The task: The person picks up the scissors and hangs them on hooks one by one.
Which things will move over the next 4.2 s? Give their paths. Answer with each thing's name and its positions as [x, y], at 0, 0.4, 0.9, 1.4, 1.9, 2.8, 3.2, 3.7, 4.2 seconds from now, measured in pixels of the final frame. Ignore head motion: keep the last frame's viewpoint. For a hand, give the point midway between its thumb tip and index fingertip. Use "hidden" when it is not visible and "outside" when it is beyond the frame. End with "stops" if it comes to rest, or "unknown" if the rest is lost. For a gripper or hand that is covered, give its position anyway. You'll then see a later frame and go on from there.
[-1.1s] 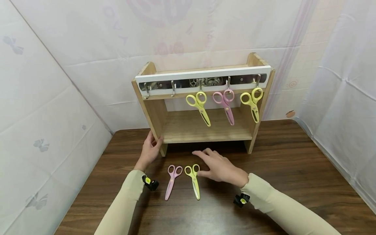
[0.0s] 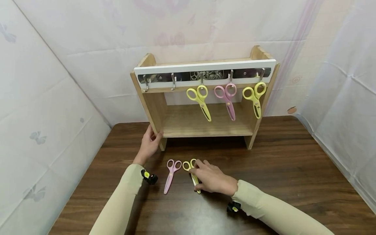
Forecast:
yellow scissors: [193, 173] [193, 173] [193, 172] [202, 170] [203, 170] [202, 167] [202, 167] [203, 163] [197, 142]
right hand: [186, 183] [186, 183] [188, 182] [202, 175] [208, 172] [207, 171] [206, 171] [208, 165] [204, 144]

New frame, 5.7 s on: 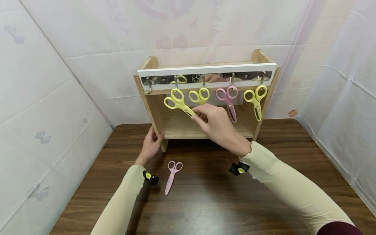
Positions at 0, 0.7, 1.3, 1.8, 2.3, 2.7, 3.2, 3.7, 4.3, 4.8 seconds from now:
right hand: [186, 115] [185, 116] [183, 117] [180, 116] [179, 116] [178, 117] [178, 118] [184, 134] [169, 171] [164, 182]

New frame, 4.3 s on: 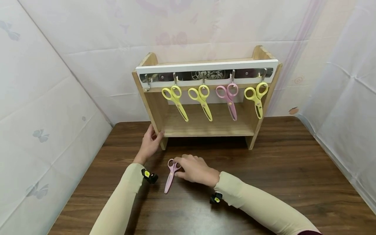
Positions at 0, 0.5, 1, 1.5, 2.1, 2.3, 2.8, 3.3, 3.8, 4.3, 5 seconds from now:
pink scissors: [172, 174] [171, 175] [171, 174] [174, 174] [184, 177] [186, 178] [185, 173] [185, 172] [185, 173] [183, 163] [175, 144]
right hand: [169, 170] [163, 181] [163, 182] [166, 183] [183, 181] [189, 179] [190, 175] [189, 174] [190, 175] [189, 163] [181, 143]

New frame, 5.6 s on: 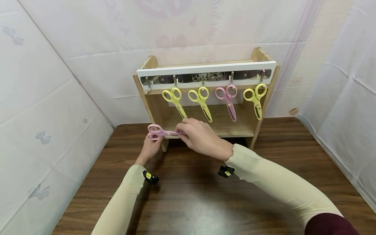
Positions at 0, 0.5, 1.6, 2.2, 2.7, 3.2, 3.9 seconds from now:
pink scissors: [165, 133] [158, 116] [158, 109] [155, 107] stops
right hand: [172, 135] [163, 123] [160, 118] [159, 122] [156, 121] stops

